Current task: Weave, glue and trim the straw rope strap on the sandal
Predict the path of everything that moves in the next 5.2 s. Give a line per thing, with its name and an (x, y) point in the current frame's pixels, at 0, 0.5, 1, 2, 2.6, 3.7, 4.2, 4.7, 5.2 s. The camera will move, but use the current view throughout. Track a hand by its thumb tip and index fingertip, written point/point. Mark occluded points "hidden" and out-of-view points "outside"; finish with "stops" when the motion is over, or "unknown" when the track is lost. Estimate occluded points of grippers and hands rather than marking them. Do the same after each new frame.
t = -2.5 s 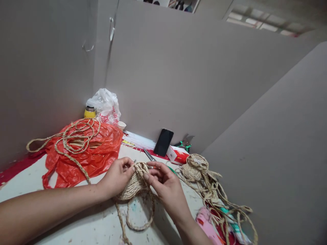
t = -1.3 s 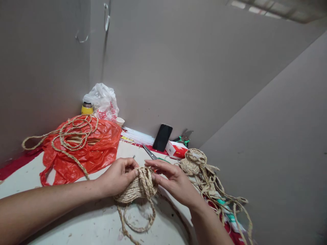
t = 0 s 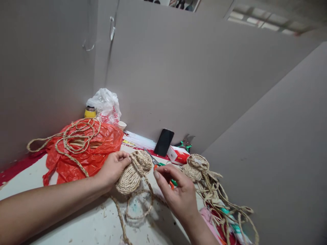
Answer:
woven straw rope sandal: (134, 173) (133, 171) (133, 173) (133, 175) (132, 175) (130, 179) (134, 184) (135, 205) (138, 206)
left hand: (136, 158)/(131, 161) (135, 158)/(131, 160) (134, 162)/(131, 163) (133, 162)/(130, 165) (134, 163)/(130, 165) (135, 169)/(131, 169) (138, 173)/(137, 173) (142, 190)/(143, 194) (143, 195)/(147, 195)
right hand: (155, 173)/(156, 177) (147, 176)/(148, 179) (148, 176)/(148, 178) (147, 177)/(148, 176) (147, 175)/(147, 177) (181, 163)/(185, 170) (170, 201)/(168, 194) (147, 192)/(143, 189) (150, 191)/(146, 193)

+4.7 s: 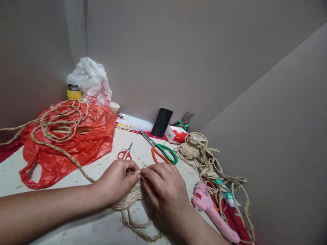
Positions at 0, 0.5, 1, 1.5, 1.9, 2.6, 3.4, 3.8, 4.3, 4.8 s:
woven straw rope sandal: (132, 192) (136, 192) (139, 192) (139, 192) (138, 195) (138, 192) (136, 193) (137, 193) stops
left hand: (139, 176)/(141, 179) (141, 180)/(145, 180) (138, 179)/(144, 179) (138, 179)/(145, 181) (140, 180)/(141, 187) (141, 170)/(141, 174) (148, 175)/(140, 171) (146, 176)/(140, 170) (136, 177)/(138, 177) (134, 182)/(139, 180)
right hand: (145, 178)/(140, 175) (148, 176)/(144, 178) (152, 176)/(148, 180) (147, 175)/(148, 180) (145, 177)/(149, 183) (149, 176)/(149, 182) (148, 173)/(145, 175) (147, 175)/(144, 179) (148, 174)/(146, 180) (153, 175)/(150, 180)

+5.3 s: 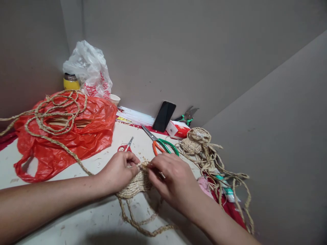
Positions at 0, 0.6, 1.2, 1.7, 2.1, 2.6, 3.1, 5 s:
woven straw rope sandal: (137, 181) (136, 186) (137, 188) (135, 190) (135, 191) (132, 173) (134, 174) (137, 173)
pink hot glue gun: (204, 186) (204, 186) (204, 186) (204, 186) (204, 186) (204, 186) (204, 186) (232, 183)
left hand: (137, 170)/(141, 169) (134, 172)/(140, 175) (135, 174)/(139, 177) (134, 176)/(142, 177) (137, 176)/(143, 176) (135, 160)/(136, 159) (137, 156)/(133, 156) (139, 163)/(134, 160)
right hand: (151, 169)/(150, 175) (145, 170)/(146, 173) (145, 169)/(144, 172) (141, 169)/(140, 175) (143, 173)/(142, 176) (149, 168)/(146, 172) (162, 188)/(157, 185) (240, 186)/(231, 185)

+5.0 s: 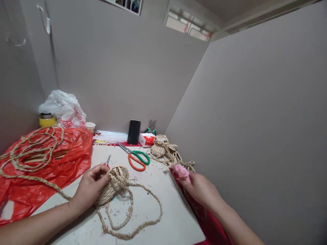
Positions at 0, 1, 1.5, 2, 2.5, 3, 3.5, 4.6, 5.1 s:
pink hot glue gun: (182, 174) (169, 206) (120, 199) (129, 193) (129, 193) (129, 193) (128, 193) (128, 196) (158, 183)
right hand: (184, 174)/(183, 175) (159, 210)/(155, 199) (114, 208)/(117, 215) (124, 199)/(128, 210) (123, 200)/(122, 199) (124, 202)/(126, 208) (125, 201)/(124, 206) (123, 203)/(122, 202) (159, 192)/(160, 179)

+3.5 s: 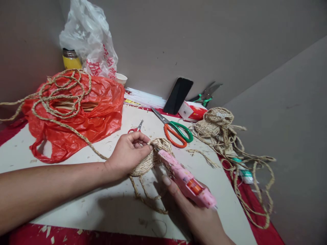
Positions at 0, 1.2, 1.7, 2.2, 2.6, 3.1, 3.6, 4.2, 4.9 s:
woven straw rope sandal: (148, 159) (150, 159) (149, 155) (154, 163) (153, 181) (149, 182) stops
pink hot glue gun: (186, 179) (187, 184) (236, 175) (220, 194) stops
short straw rope scrap: (202, 155) (202, 155) (202, 155) (202, 155) hidden hidden hidden hidden (195, 152)
left hand: (152, 148)/(150, 145) (154, 149)/(151, 145) (151, 147)/(147, 142) (155, 154)/(153, 150) (158, 167)/(158, 161) (156, 170)/(155, 163) (154, 175)/(154, 167) (153, 176)/(154, 168) (153, 173)/(155, 168)
right hand: (166, 178)/(163, 181) (165, 180)/(160, 176) (216, 179)/(217, 163) unknown

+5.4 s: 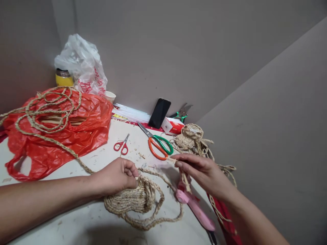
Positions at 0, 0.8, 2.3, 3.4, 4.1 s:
woven straw rope sandal: (131, 197) (130, 185) (131, 184) (129, 183) (127, 187)
short straw rope scrap: (183, 176) (142, 191) (146, 187) (141, 182) (139, 167)
left hand: (137, 185)/(137, 180) (136, 172)/(134, 167) stops
right hand: (179, 161)/(173, 159) (147, 181)/(144, 184) (148, 194)/(139, 180) (142, 178)/(142, 178) (139, 175)/(134, 170)

